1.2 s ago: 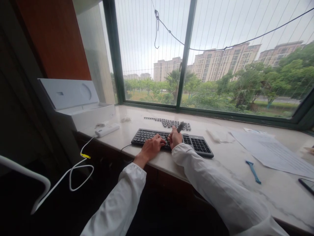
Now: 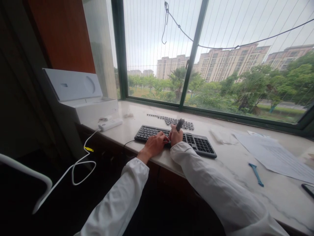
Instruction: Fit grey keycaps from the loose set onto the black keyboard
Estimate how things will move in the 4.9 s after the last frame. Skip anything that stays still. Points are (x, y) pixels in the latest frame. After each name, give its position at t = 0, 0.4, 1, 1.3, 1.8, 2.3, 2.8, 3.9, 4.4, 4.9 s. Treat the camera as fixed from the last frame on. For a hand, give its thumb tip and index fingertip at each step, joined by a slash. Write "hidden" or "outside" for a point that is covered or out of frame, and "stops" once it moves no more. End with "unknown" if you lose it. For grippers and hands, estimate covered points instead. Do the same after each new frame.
dark grey handled prying tool: (179, 126) (176, 131) (182, 132) (184, 133) (186, 130) (187, 130) (186, 130) (183, 124) (181, 124) (179, 124)
small grey keycap: hidden hidden (167, 140) (168, 140) (165, 123) hidden hidden hidden hidden hidden
left hand: (168, 142)/(167, 141) (167, 143)/(167, 141) (168, 141)/(168, 138) (168, 141)/(169, 137) (166, 124)/(165, 123) (165, 123)/(165, 123) (165, 123)/(165, 123) (169, 141)/(169, 139) stops
right hand: (172, 125)/(174, 131) (168, 128)/(169, 136) unknown

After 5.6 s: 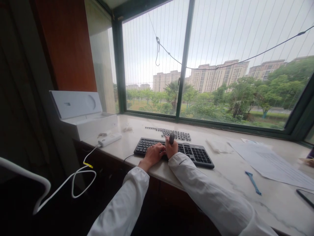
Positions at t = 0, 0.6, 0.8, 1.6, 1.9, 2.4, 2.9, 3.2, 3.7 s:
dark grey handled prying tool: (172, 139) (171, 139) (169, 141) (175, 137) (177, 136) (171, 136) (167, 138) (167, 139) (164, 140)

